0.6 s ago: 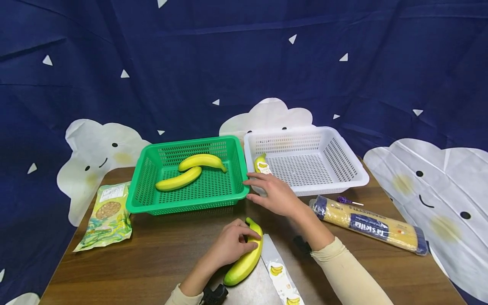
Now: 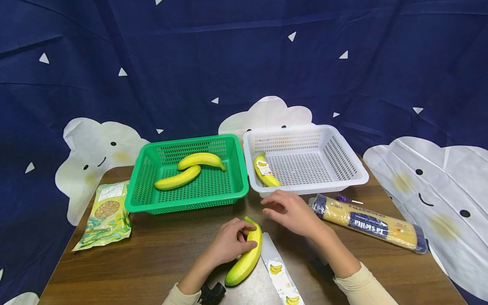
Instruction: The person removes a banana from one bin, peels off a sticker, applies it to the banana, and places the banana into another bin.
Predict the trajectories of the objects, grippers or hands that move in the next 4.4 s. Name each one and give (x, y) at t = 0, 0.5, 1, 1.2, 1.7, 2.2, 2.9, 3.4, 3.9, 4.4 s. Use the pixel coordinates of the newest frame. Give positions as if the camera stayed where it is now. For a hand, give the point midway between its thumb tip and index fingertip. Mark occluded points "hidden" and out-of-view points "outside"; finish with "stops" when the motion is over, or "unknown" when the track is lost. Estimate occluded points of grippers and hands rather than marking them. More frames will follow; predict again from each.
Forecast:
white sticker backing strip: (278, 271) (279, 271) (286, 269) (289, 271) (274, 270) (265, 267) (289, 267) (293, 273) stops
banana label sticker: (278, 274) (278, 274) (284, 259) (286, 249) (280, 242) (273, 237) (276, 228) (272, 232) (259, 239) (256, 249)
banana label sticker: hidden hidden hidden (299, 302) (271, 299) (260, 296) hidden hidden hidden hidden
left hand: (266, 234) (265, 232) (265, 232) (265, 233) (270, 228) (272, 235) (280, 248) (266, 233) (264, 229) (260, 238)
right hand: (271, 207) (282, 256) (286, 250) (291, 242) (288, 235) (283, 232) (290, 222) (284, 225) (273, 230) (271, 239)

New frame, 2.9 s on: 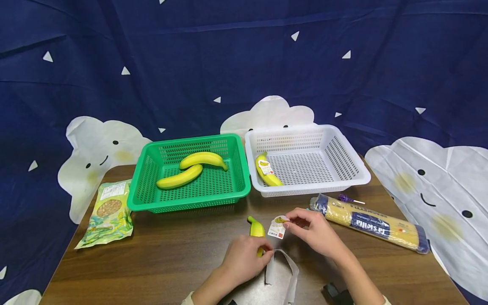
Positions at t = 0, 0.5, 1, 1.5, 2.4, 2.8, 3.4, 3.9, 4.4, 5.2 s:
yellow banana with green tip: (256, 237) (256, 237) (256, 237) (247, 258) (251, 258) (249, 259) (252, 263) (253, 263) (259, 262) (260, 258)
banana label sticker: (278, 227) (274, 232) (260, 239) (257, 249) (258, 249) (258, 249) (258, 249) (259, 248) (262, 246) (265, 246)
left hand: (281, 248) (267, 232) (265, 229) (261, 237) (266, 240) (265, 243) (265, 243) (265, 241) (263, 238) (265, 185)
right hand: (292, 222) (286, 224) (275, 229) (273, 238) (273, 240) (272, 246) (272, 241) (270, 238) (269, 236) (269, 233)

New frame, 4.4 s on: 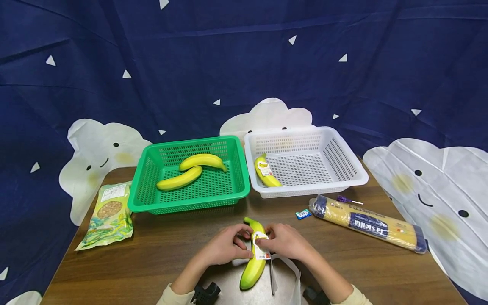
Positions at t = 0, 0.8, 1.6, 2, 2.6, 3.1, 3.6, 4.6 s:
yellow banana with green tip: (258, 256) (260, 254) (269, 247) (289, 215) (289, 161) (285, 157) (288, 166) (286, 171)
banana label sticker: (262, 247) (264, 246) (273, 239) (294, 206) (293, 154) (288, 151) (289, 162) (288, 167)
left hand: (263, 238) (264, 185) stops
right hand: (269, 236) (269, 233) (276, 224) (293, 194) (295, 148) (291, 148) (293, 160) (291, 163)

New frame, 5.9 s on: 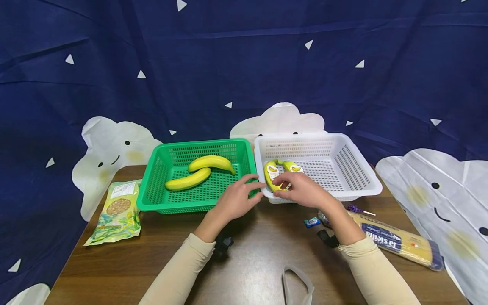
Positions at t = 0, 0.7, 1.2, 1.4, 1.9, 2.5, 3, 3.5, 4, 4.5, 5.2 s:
yellow banana: (212, 161) (212, 161) (212, 161) (212, 161) (212, 161) (212, 161) (217, 161) (214, 164) (211, 154) (211, 149) (221, 168)
left hand: (273, 188) (267, 190) (261, 198) (261, 198) (255, 185) (240, 153) (226, 157) (221, 162) (220, 156) (224, 147) (232, 163)
right hand: (282, 189) (274, 191) (266, 191) stops

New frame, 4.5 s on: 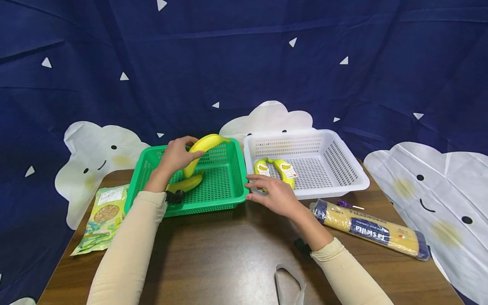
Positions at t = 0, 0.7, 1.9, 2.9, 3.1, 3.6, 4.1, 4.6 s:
yellow banana: (198, 150) (208, 170) (232, 248) (243, 253) (244, 256) stops
white sticker backing strip: (297, 280) (297, 280) (297, 280) (297, 280) (297, 280) (297, 280) (297, 281) (282, 288)
left hand: (212, 147) (220, 164) (243, 237) (251, 242) (252, 245) (264, 252) (299, 296) (288, 282)

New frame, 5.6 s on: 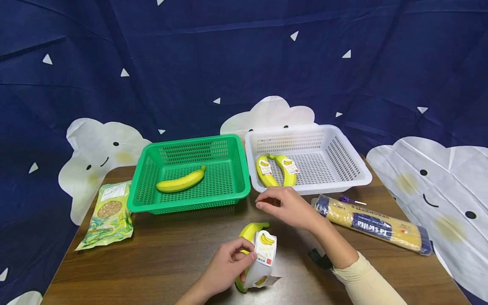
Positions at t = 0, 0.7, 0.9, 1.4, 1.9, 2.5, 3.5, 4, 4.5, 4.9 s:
yellow banana: (243, 252) (243, 252) (243, 252) (243, 252) (243, 252) (243, 252) (252, 255) stops
white sticker backing strip: (261, 263) (250, 250) (248, 249) (215, 238) (202, 248) stops
banana label sticker: (266, 280) (258, 268) (257, 267) (256, 250) (257, 239) (254, 241) (249, 251) (249, 245) stops
left hand: (265, 252) (254, 238) (250, 236) (220, 225) (207, 242) (229, 235) (254, 243) (254, 237) (254, 236) (260, 235)
right hand: (266, 203) (275, 259) (275, 260) (272, 248) (272, 236) (268, 239) (266, 244) (266, 241) stops

